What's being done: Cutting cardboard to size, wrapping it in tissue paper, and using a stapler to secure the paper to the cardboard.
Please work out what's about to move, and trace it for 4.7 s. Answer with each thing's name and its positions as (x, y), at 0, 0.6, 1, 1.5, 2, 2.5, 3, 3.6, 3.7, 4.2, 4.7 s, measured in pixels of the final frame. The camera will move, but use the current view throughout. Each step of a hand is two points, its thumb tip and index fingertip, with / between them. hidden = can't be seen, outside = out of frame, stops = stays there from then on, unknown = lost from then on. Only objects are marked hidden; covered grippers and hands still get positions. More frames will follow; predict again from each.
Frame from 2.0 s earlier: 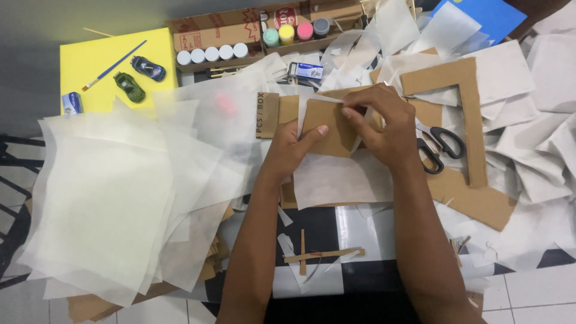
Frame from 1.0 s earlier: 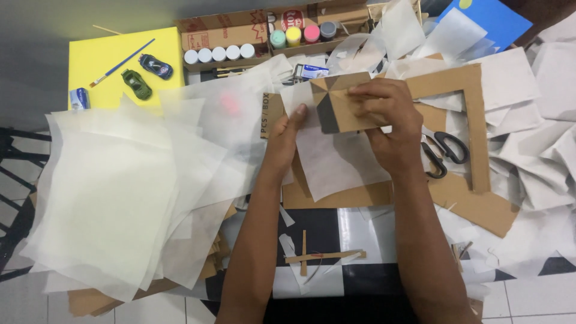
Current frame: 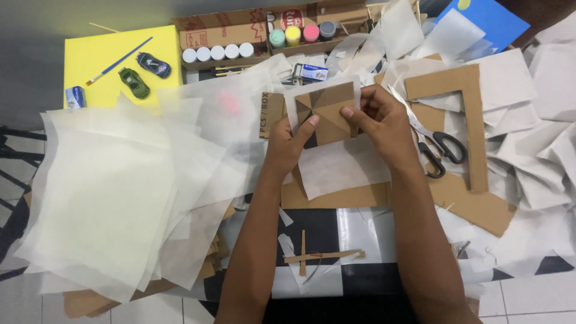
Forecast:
small brown cardboard rectangle: (327, 114) (323, 116) (323, 118) (324, 118) (330, 123) (339, 136) (337, 134) (338, 136) (338, 136) (344, 124) (320, 101)
white tissue paper sheet: (336, 151) (334, 153) (334, 153) (334, 154) (338, 158) (347, 170) (346, 170) (345, 170) (345, 170) (355, 151) (317, 88)
left hand: (321, 112)/(319, 131) (313, 109)/(315, 102) (312, 107)/(317, 108) (313, 108)/(318, 108) (318, 116)/(322, 112) (334, 124)/(339, 123) (327, 121)/(334, 123) (338, 121)/(332, 139) (338, 122)/(333, 139) (338, 125)/(334, 120) (302, 129)/(328, 141)
right hand: (342, 109)/(349, 99) (337, 114)/(350, 106) (336, 116)/(350, 108) (337, 115)/(349, 106) (340, 116)/(351, 96) (346, 113)/(348, 105) (344, 112)/(346, 108) (350, 119)/(351, 111) (349, 121)/(351, 111) (359, 118)/(360, 113) (331, 111)/(336, 125)

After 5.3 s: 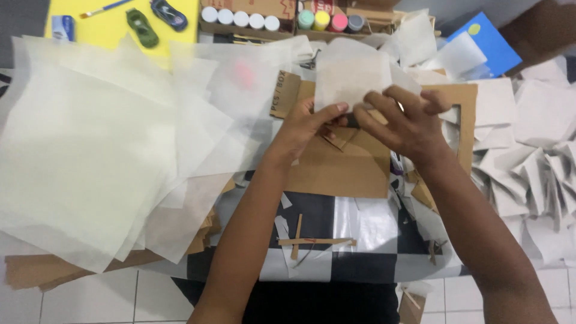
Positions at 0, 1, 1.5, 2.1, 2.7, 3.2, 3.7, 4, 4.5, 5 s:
small brown cardboard rectangle: (351, 86) (338, 64) (334, 60) (351, 66) (365, 71) (367, 78) (368, 79) (367, 80) (370, 81) (366, 77)
white tissue paper sheet: (353, 76) (337, 59) (333, 56) (348, 60) (362, 61) (364, 65) (365, 66) (363, 68) stops
small purple stapler: (396, 164) (421, 132) (390, 106) (363, 111) (366, 119) (371, 119) (371, 119) (371, 119) (371, 114) (371, 111)
left hand: (347, 106)/(345, 110) (341, 92)/(333, 102) (338, 90)/(333, 101) (351, 95)/(342, 103) (364, 99)/(349, 114) (363, 106)/(349, 114) (360, 110)/(350, 114) (359, 109)/(350, 112) (356, 105)/(346, 107) (350, 107)/(339, 114)
right hand: (363, 105)/(360, 108) (407, 135)/(429, 111) (371, 115)/(391, 93) (355, 124)/(363, 104) (358, 126)/(367, 111) (364, 127)/(367, 111) (365, 127)/(367, 112) (365, 126)/(366, 111) (366, 119)/(369, 110) (367, 114)/(365, 113)

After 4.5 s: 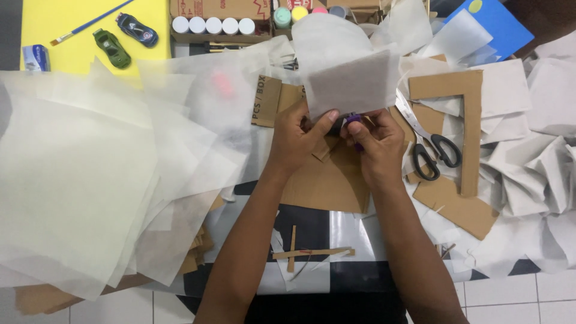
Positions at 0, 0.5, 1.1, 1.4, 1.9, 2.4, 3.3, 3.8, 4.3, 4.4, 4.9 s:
small brown cardboard rectangle: (349, 85) (346, 80) (353, 83) (351, 96) (389, 88) (358, 106) (349, 99) (339, 78) (351, 82) (350, 81) (340, 73)
white tissue paper sheet: (345, 70) (344, 72) (342, 81) (337, 93) (370, 86) (357, 101) (351, 93) (340, 70) (343, 62) (342, 60) (330, 57)
small purple stapler: (353, 121) (352, 118) (395, 114) (393, 112) (432, 104) (407, 109) (403, 110) (399, 112) (401, 118) (399, 115) (348, 118)
left hand: (336, 112)/(328, 114) (331, 114)/(321, 121) (349, 113)/(341, 114) (318, 92)/(313, 85) (291, 81)/(269, 68) (341, 107)/(328, 95) (333, 107)/(327, 104) (326, 94)/(318, 90) (349, 109)/(339, 101) (347, 109)/(338, 100) (334, 106)/(326, 97)
right hand: (352, 124)/(356, 113) (352, 118)/(352, 116) (365, 111)/(371, 105) (368, 112)/(373, 108) (408, 101)/(413, 105) (387, 107)/(390, 106) (383, 106)/(388, 102) (379, 106)/(388, 107) (365, 111)/(380, 109) (368, 110)/(378, 106) (350, 124)/(347, 108)

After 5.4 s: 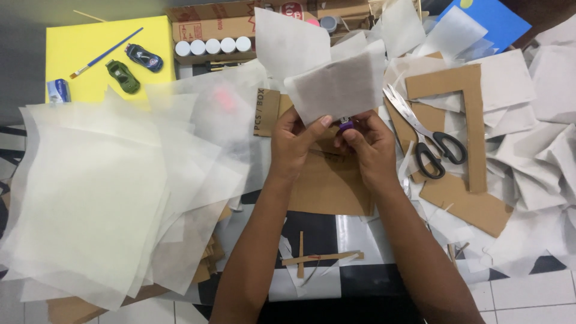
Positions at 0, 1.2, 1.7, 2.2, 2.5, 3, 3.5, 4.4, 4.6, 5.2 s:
small brown cardboard rectangle: (336, 87) (339, 86) (320, 79) (344, 92) (324, 92) (323, 91) (321, 92) (337, 94) (338, 91) (331, 83)
white tissue paper sheet: (322, 70) (327, 70) (307, 67) (334, 75) (315, 78) (311, 76) (308, 76) (322, 78) (323, 74) (316, 78)
small purple stapler: (347, 127) (345, 120) (362, 113) (393, 119) (370, 118) (347, 126) (358, 122) (368, 116) (367, 115) (332, 133)
left hand: (331, 119)/(321, 108) (335, 117)/(325, 105) (317, 111)/(312, 103) (340, 117)/(332, 108) (338, 111)/(321, 100) (332, 120)/(319, 107) (328, 120)/(316, 107) (319, 110)/(311, 96) (318, 109)/(310, 94) (317, 109)/(306, 89)
right hand: (347, 131)/(345, 119) (348, 124)/(345, 124) (359, 125)/(359, 106) (366, 118)/(380, 107) (358, 120)/(367, 109) (345, 133)/(345, 117) (357, 130)/(356, 115) (369, 118)/(370, 112) (367, 116)/(366, 110) (329, 145)/(332, 124)

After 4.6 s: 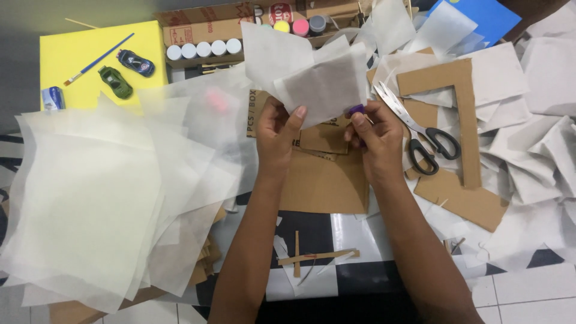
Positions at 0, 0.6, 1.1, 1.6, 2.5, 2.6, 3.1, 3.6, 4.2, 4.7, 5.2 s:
small brown cardboard rectangle: (324, 89) (318, 81) (326, 85) (325, 85) (317, 79) (308, 71) (343, 99) (368, 100) (354, 103) (306, 97) (330, 98)
white tissue paper sheet: (309, 73) (302, 76) (309, 80) (308, 80) (301, 74) (295, 72) (330, 87) (351, 97) (348, 102) (304, 95) (326, 96)
small purple stapler: (356, 112) (322, 131) (320, 133) (322, 132) (326, 124) (336, 113) (383, 113) (397, 108) (399, 112) (388, 112) (396, 114)
left hand: (305, 107)/(297, 93) (305, 108)/(293, 88) (309, 115)/(298, 94) (309, 113)/(297, 91) (298, 106)/(291, 90) (291, 102)/(285, 88) (294, 99)/(300, 105) (311, 109)/(310, 118) (316, 119)/(293, 95) (303, 109)/(294, 90) (323, 112)/(318, 92)
right hand: (355, 113)/(354, 107) (319, 143)/(322, 122) (319, 142)/(321, 125) (319, 141)/(320, 125) (324, 128)/(327, 115) (334, 123)/(336, 107) (351, 112)/(365, 119) (381, 101)/(380, 109) (387, 97)/(386, 102) (372, 101)/(363, 113) (359, 109)/(374, 117)

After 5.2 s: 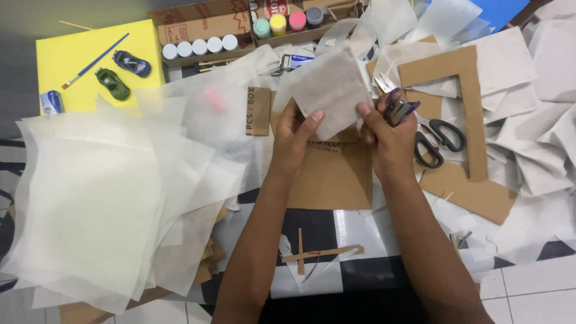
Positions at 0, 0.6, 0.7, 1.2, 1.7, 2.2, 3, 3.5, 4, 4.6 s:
small brown cardboard rectangle: (330, 94) (322, 80) (316, 79) (324, 91) (315, 90) (302, 83) (309, 90) (313, 91) (316, 88) (328, 83)
white tissue paper sheet: (326, 92) (322, 80) (316, 79) (324, 91) (315, 90) (302, 83) (309, 90) (313, 91) (316, 88) (328, 83)
small purple stapler: (399, 108) (398, 107) (384, 111) (379, 114) (374, 114) (336, 117) (348, 116) (348, 115) (353, 112) (322, 132)
left hand: (324, 109)/(318, 88) (314, 102)/(306, 100) (316, 106)/(306, 96) (332, 115)/(314, 102) (330, 114)/(308, 105) (315, 112)/(296, 89) (323, 114)/(305, 100) (324, 116)/(308, 98) (304, 107)/(296, 98) (311, 108)/(308, 105)
right hand: (360, 105)/(376, 111) (367, 100)/(382, 104) (348, 110)/(366, 113) (341, 114)/(363, 113) (349, 113)/(360, 110) (337, 126)/(333, 110) (348, 123)/(343, 106) (349, 120)/(346, 110) (352, 118)/(350, 109) (321, 143)/(323, 126)

